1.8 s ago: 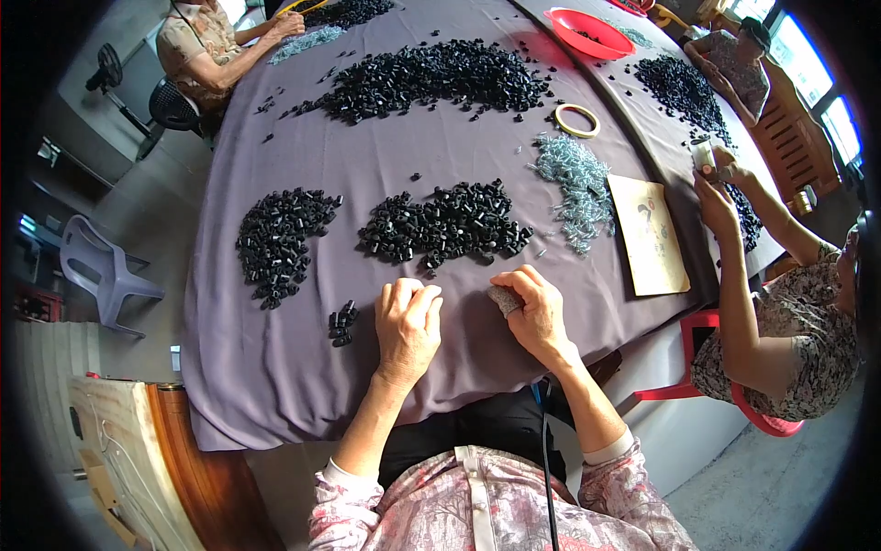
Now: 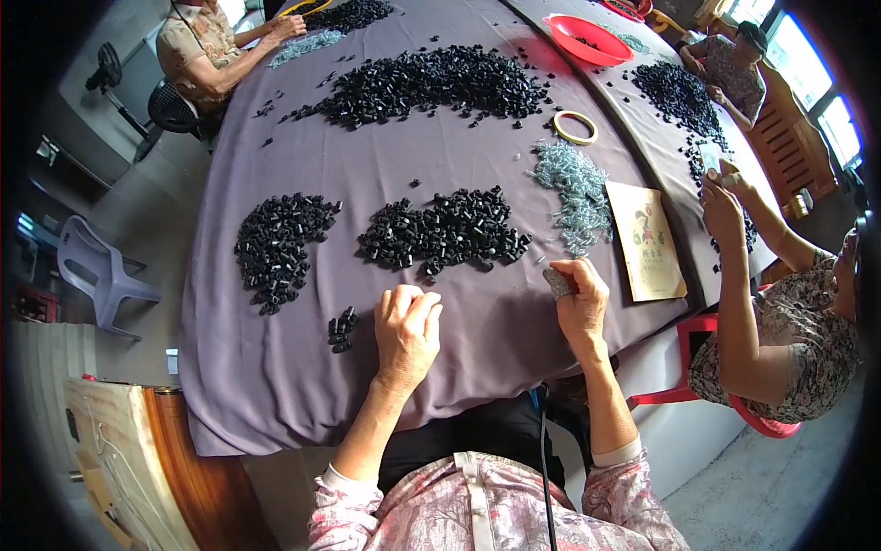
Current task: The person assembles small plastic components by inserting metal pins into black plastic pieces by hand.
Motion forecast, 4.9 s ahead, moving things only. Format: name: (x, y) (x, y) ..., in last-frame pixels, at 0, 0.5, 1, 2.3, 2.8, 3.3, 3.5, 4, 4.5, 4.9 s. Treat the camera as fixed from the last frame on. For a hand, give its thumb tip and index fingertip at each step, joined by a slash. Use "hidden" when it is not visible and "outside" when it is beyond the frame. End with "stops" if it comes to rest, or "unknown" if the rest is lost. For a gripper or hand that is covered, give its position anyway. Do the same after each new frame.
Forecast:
right hand: (562, 283)/(557, 265) (559, 279)/(560, 268) (533, 294)/(530, 282) (533, 301)/(527, 285) (562, 275)/(565, 265) (611, 242)/(612, 234) (535, 276)/(535, 266) (596, 246)/(595, 236) (623, 226)/(622, 218) (665, 205)/(672, 201)

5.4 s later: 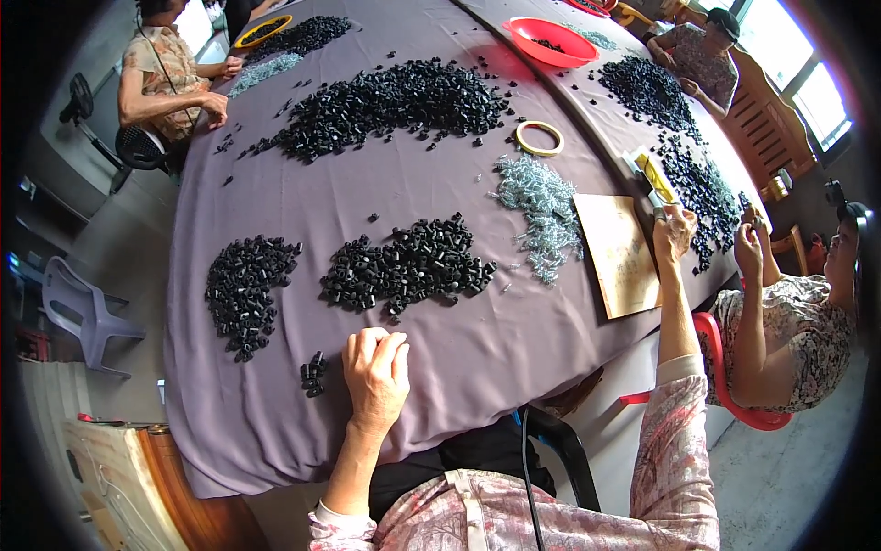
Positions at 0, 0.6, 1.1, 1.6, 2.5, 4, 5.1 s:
clear plastic package with yellow contents and dark label: (652, 180) (641, 189) (594, 196) (598, 192) (479, 300) (513, 287) (607, 181)
left hand: (404, 346)/(401, 340) (402, 345)/(399, 339) (403, 344)/(401, 339) (403, 345)/(402, 340) (437, 283)/(429, 254) (494, 317)/(493, 260) (465, 340)/(465, 317)
right hand: (660, 211)/(667, 208) (646, 212)/(650, 217) (620, 225)/(617, 223) (620, 219)/(619, 206) (562, 305)/(533, 267) (558, 262)/(551, 244) (635, 200)/(633, 197)

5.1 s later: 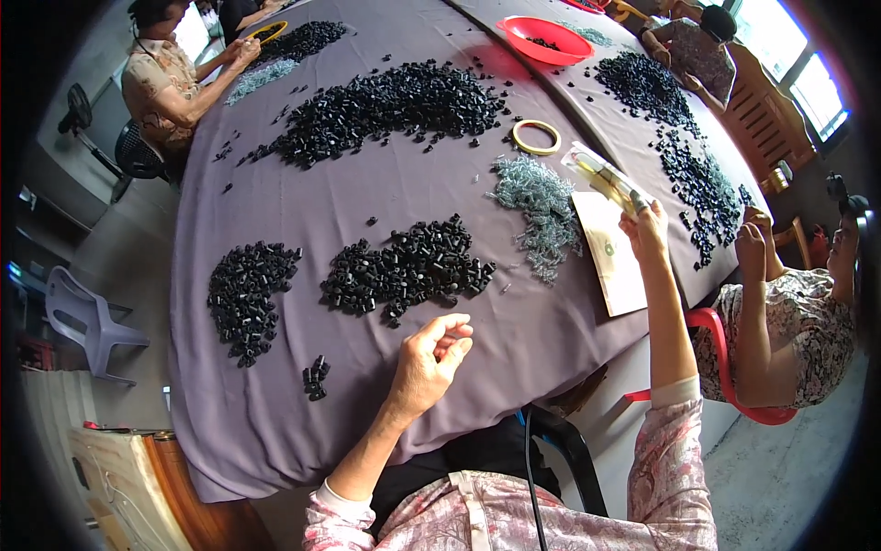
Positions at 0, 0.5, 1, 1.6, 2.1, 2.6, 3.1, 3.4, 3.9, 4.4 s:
clear plastic package with yellow contents and dark label: (606, 179) (591, 150) (583, 150) (572, 154) stops
left hand: (465, 341)/(466, 319) (468, 341)/(467, 327) (467, 341)/(468, 328) (395, 324)/(397, 316) (386, 325)/(386, 316) (367, 320)/(368, 312) (397, 326)/(393, 318) (447, 307)/(447, 302) (450, 315)/(445, 310) (451, 323)/(450, 315)
right hand: (634, 197)/(632, 194) (611, 168)/(618, 166) (609, 166)/(614, 162) (532, 282)/(525, 271) (522, 298)/(513, 282) (511, 299)/(501, 282) (495, 318)/(486, 299) (495, 312)/(491, 295) (495, 327)/(479, 302) (477, 329)/(464, 314)

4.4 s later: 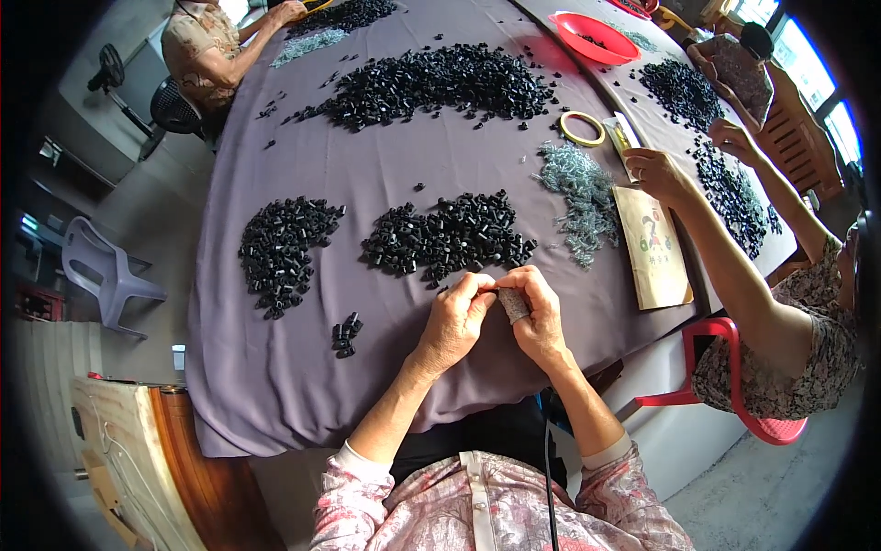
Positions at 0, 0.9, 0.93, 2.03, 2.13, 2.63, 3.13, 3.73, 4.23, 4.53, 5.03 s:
small black plastic piece: (491, 289) (492, 291) (492, 291) (491, 290) (492, 288) (492, 290) (493, 301) (431, 275) (434, 279) (442, 279) (451, 285)
left hand: (489, 293)/(489, 285) (490, 295)/(490, 283) (491, 294)/(491, 283) (490, 294)/(489, 283) (488, 292)/(488, 282) (486, 290)/(491, 282) (484, 299)/(488, 296) (423, 275)/(427, 271) (428, 278)/(431, 274) (435, 281)/(439, 277) (443, 284)/(446, 281)
right hand: (513, 303)/(504, 285) (515, 303)/(505, 284) (515, 304)/(505, 284) (508, 297)/(504, 283) (512, 294)/(509, 280) (508, 302)/(505, 284) (495, 308)/(504, 289) (494, 284)/(488, 270) (458, 296)/(451, 284) (479, 296)/(467, 278) (461, 286)/(457, 281)

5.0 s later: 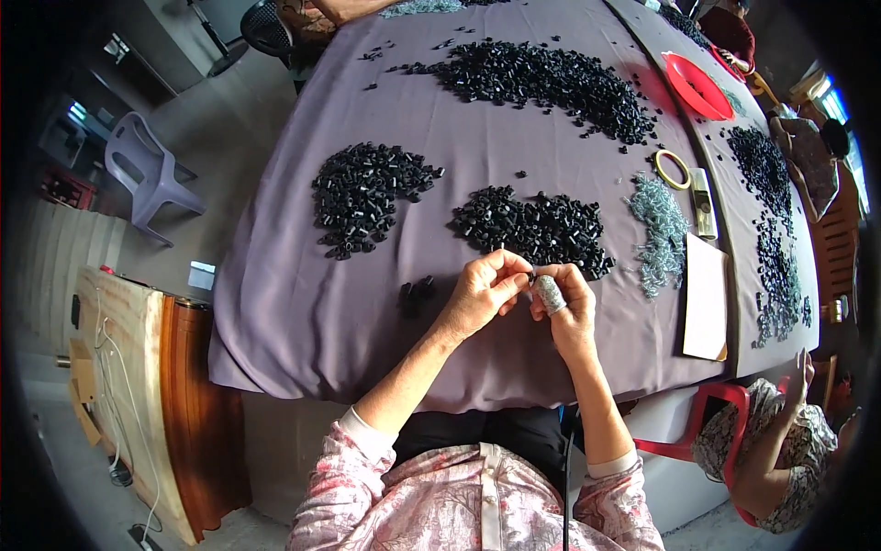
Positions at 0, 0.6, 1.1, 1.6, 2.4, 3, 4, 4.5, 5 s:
small black plastic piece: (531, 277) (528, 278) (532, 280) (532, 288) (527, 285) (525, 290) (528, 293) (535, 302) (534, 284)
left hand: (524, 274)/(527, 272) (522, 273)/(526, 275) (526, 276)/(530, 279) (528, 281)/(531, 285) (523, 283)/(527, 282) (522, 287)/(522, 289) (523, 286)/(523, 282) (533, 291)/(531, 290) (524, 278)/(524, 274)
right hand: (541, 281)/(538, 275) (535, 283)/(537, 284) (533, 287)/(537, 287) (530, 292)/(539, 296) (526, 291)/(537, 297) (521, 296)/(537, 304) (656, 250)/(662, 241) (700, 204)/(700, 200) (546, 286)/(549, 277)

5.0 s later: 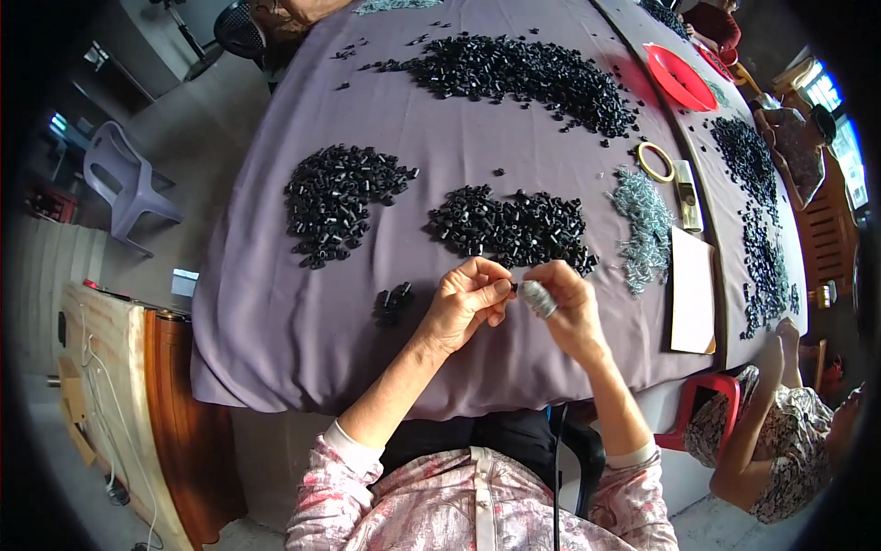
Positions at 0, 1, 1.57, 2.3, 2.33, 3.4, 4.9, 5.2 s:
left hand: (504, 281)/(503, 277) (508, 286)/(512, 287) (502, 286)/(508, 289) (508, 287)/(508, 303) (509, 287)/(508, 303) (506, 291)/(508, 299) (501, 279)/(504, 287) (505, 279)/(509, 285)
right hand: (526, 288)/(529, 278) (516, 295)/(520, 299) (510, 301)/(520, 302) (502, 313)/(511, 288) (502, 313)/(512, 289) (498, 313)/(505, 284) (512, 296)/(519, 288) (516, 296)/(521, 294)

